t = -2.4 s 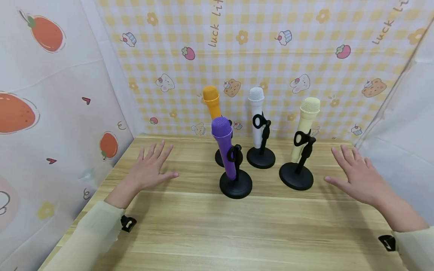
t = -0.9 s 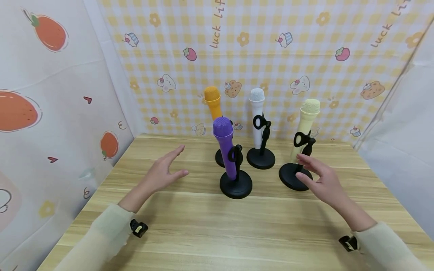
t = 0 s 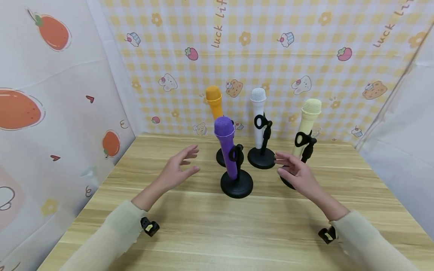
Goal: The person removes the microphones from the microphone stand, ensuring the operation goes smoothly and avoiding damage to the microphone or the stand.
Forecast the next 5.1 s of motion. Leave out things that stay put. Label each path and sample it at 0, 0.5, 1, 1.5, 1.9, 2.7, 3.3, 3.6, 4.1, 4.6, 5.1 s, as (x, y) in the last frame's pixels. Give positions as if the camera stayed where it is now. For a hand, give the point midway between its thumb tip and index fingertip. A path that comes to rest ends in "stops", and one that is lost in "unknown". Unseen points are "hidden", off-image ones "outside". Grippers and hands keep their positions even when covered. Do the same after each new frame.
left hand: (196, 156) (204, 154) (208, 152) (213, 149) (219, 148) (224, 145) (226, 143) (226, 144) (225, 142) (224, 141) (222, 140)
right hand: (276, 162) (266, 160) (259, 159) (251, 158) (245, 158) (239, 154) (236, 155) (235, 156) (236, 157) (237, 159) (236, 162)

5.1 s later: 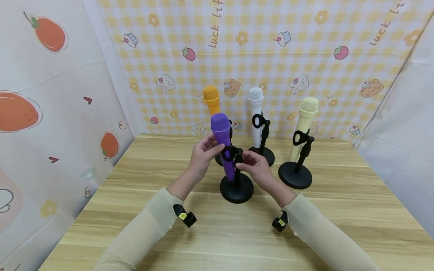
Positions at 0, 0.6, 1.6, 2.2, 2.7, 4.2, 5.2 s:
left hand: (220, 139) (221, 137) (223, 137) (223, 136) (224, 137) (222, 133) (221, 129)

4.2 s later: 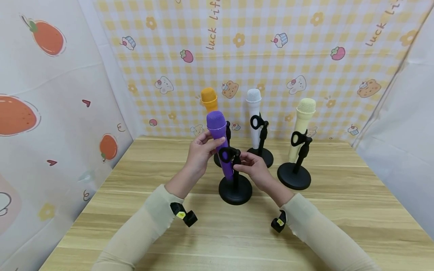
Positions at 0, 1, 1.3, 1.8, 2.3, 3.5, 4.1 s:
purple microphone: (222, 145) (221, 141) (220, 140) (219, 139) (218, 139) (215, 137) (212, 136)
left hand: (220, 134) (218, 130) (217, 129) (215, 129) (213, 127) (209, 125) (204, 124)

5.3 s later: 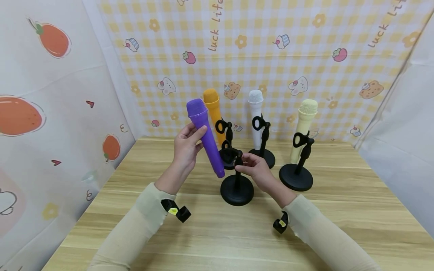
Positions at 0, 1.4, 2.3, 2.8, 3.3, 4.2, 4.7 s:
purple microphone: (208, 139) (200, 156) (196, 169) (190, 175) (179, 181) (160, 191) (152, 194)
black microphone stand: (238, 177) (238, 177) (238, 176) (236, 176) (230, 172) (213, 165) (205, 162)
left hand: (201, 125) (195, 133) (190, 144) (185, 151) (176, 157) (156, 166) (147, 169)
right hand: (234, 164) (234, 164) (234, 164) (232, 162) (226, 157) (209, 148) (201, 145)

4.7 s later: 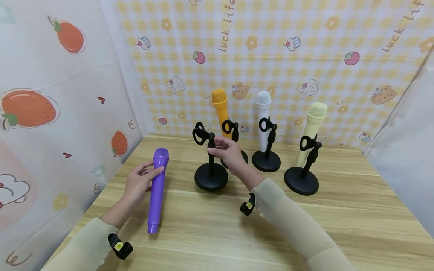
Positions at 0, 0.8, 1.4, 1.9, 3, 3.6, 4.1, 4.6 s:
purple microphone: (157, 190) (148, 198) (144, 204) (143, 207) stops
black microphone stand: (211, 161) (202, 156) (197, 152) (193, 150) stops
left hand: (154, 165) (148, 172) (147, 179) (146, 182) (148, 186) stops
right hand: (207, 145) (196, 139) (192, 136) (187, 134) stops

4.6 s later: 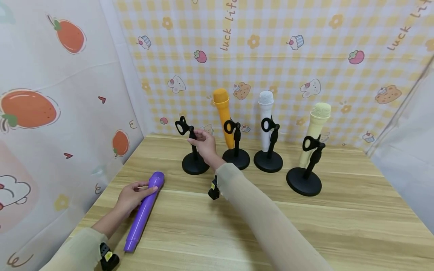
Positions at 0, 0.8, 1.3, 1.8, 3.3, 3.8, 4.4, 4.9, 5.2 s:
left hand: (148, 186) (148, 187) (146, 186) (141, 182) (164, 157) (181, 151) (199, 141) (209, 131) (209, 125)
right hand: (187, 135) (187, 135) (191, 135) (194, 137) (213, 150) (223, 150) (238, 142) (240, 138) (239, 136)

